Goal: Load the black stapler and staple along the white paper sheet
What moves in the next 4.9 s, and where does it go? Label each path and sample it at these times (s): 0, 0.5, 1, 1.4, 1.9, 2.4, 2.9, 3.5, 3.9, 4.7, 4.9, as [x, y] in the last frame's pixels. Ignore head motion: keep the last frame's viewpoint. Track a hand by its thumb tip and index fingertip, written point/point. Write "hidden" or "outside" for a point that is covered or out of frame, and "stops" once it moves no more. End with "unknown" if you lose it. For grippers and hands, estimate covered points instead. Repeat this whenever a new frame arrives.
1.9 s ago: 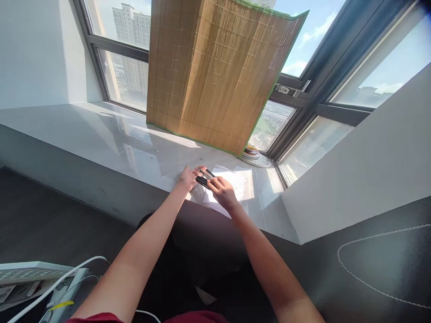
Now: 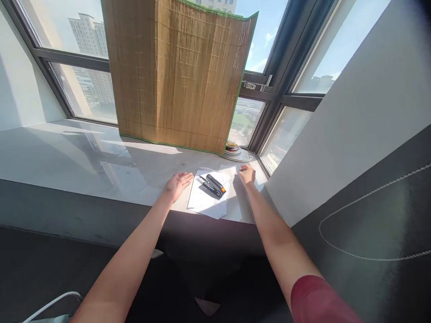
small strip of staples: [209, 175] [227, 174] [243, 174] stops
small strip of staples: [184, 164] [184, 164] hidden hidden hidden hidden [193, 183] [192, 185] [189, 185] [188, 182] [187, 182]
left hand: [179, 173]/[185, 172] [185, 174]/[185, 172] [190, 171]/[189, 171] [188, 179]/[188, 178] [189, 181]/[188, 183] [188, 179]/[191, 180] [194, 183]/[196, 184] [197, 187]/[198, 186] [196, 188]/[198, 186] [193, 185]/[194, 184] [193, 184]/[193, 185]
right hand: [241, 171]/[240, 169] [241, 184]/[241, 180] [242, 186]/[239, 183] [239, 183]/[237, 182] [214, 191]/[213, 181] stops

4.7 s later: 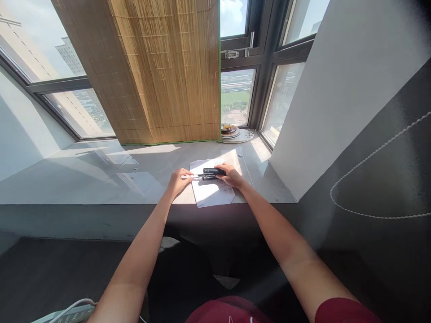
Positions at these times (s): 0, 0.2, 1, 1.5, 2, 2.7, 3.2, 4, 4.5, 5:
left hand: [192, 177]/[193, 176] [192, 177]/[192, 177] [194, 177]/[195, 177] [196, 180]/[198, 181] [197, 179]/[197, 181] [199, 181]/[190, 188] stops

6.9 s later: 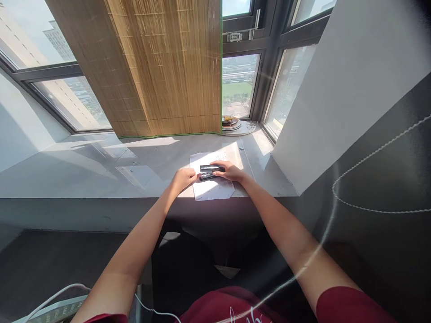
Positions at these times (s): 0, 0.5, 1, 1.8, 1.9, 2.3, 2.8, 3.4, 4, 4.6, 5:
black stapler: [211, 170] [214, 167] [251, 177] [248, 176] [247, 177] [244, 177] [236, 178] [233, 178] [232, 178] [239, 176] [249, 164]
left hand: [199, 174]/[190, 180] [200, 175]/[191, 181] [227, 189]/[228, 182] [230, 190]/[235, 183] [230, 190]/[237, 185] [232, 195]/[241, 191] [231, 202]/[240, 190] [231, 202]/[239, 190] [232, 201]/[239, 190] [231, 202]/[240, 189] [230, 191]/[232, 184]
right hand: [213, 173]/[208, 166] [215, 169]/[212, 163] [253, 179]/[249, 171] [250, 175]/[239, 170] [250, 176]/[239, 170] [244, 178]/[234, 169] [238, 179]/[227, 173] [237, 179]/[225, 172] [237, 179]/[225, 174] [242, 176]/[231, 170] [247, 166]/[250, 158]

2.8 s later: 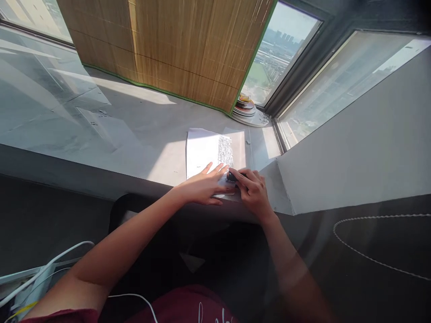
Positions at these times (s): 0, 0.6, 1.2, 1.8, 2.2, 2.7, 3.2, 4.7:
black stapler: [235, 178] [232, 176] [231, 176] [239, 176] [256, 166] [215, 157] [235, 166] [235, 166]
white paper sheet: [210, 161] [210, 161] [210, 161] [210, 161] [210, 161] [220, 170] [235, 175] [190, 158]
left hand: [221, 202]/[235, 191] [221, 203]/[234, 191] [222, 202]/[233, 191] [221, 202]/[235, 190] [228, 195]/[231, 185] [143, 140]/[139, 132] [122, 135]/[116, 129] [122, 136]/[116, 130]
right hand: [238, 180]/[228, 169] [237, 179]/[226, 167] [237, 179]/[225, 169] [244, 178]/[233, 166] [254, 168]/[260, 159] [217, 161]/[216, 154] [256, 148]/[250, 145] [195, 135]/[199, 125]

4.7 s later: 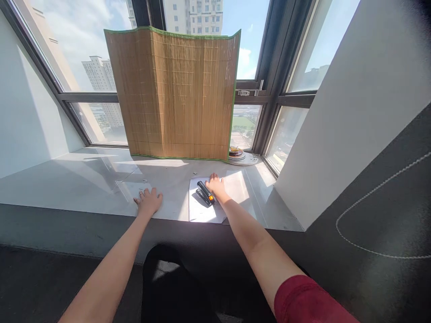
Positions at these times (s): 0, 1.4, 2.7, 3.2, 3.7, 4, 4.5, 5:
black stapler: [205, 194] [218, 191] [220, 190] [210, 192] [221, 188] stops
white paper sheet: [207, 200] [222, 201] stops
small strip of staples: hidden hidden hidden hidden [195, 197] [199, 193] [241, 181] [248, 173]
left hand: [159, 193]/[154, 190] [207, 198]/[209, 192] [194, 182]/[197, 178] [193, 186]/[198, 182] [190, 185]/[197, 181] [191, 180]/[204, 180] [195, 179]/[196, 178] [197, 177]/[198, 176]
right hand: [208, 182]/[209, 174] [225, 194]/[224, 192] [221, 192]/[221, 189] [217, 197]/[210, 198] [224, 191]/[225, 188] [198, 194]/[199, 194] [243, 184]/[241, 183] [247, 173]/[245, 176]

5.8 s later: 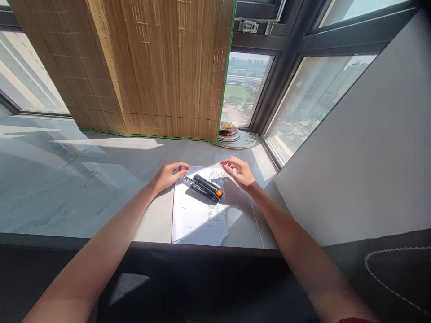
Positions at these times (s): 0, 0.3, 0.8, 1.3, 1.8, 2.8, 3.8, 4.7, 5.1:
black stapler: [205, 188] [204, 183] [206, 182] [207, 182] [217, 177] [228, 188] [168, 180] [200, 176] [230, 185]
white paper sheet: [200, 205] [200, 205] [200, 205] [200, 205] [200, 205] [234, 214] [171, 205] [207, 198] [209, 196]
small strip of staples: [182, 170] [186, 179] [185, 180] [184, 182] hidden hidden hidden hidden hidden
left hand: [187, 171]/[187, 168] [191, 183]/[190, 179] [192, 184]/[192, 184] [191, 184]/[194, 187] [192, 181]/[192, 179] [180, 158]/[179, 166] [109, 145]/[131, 166] [186, 173]/[195, 170] [184, 174]/[194, 172]
right hand: [222, 166]/[219, 166] [206, 190]/[197, 178] [209, 186]/[200, 176] [209, 186]/[199, 176] [215, 178]/[209, 171] [232, 184]/[229, 176] [159, 159]/[173, 154] [195, 160]/[195, 164] [226, 187]/[227, 179]

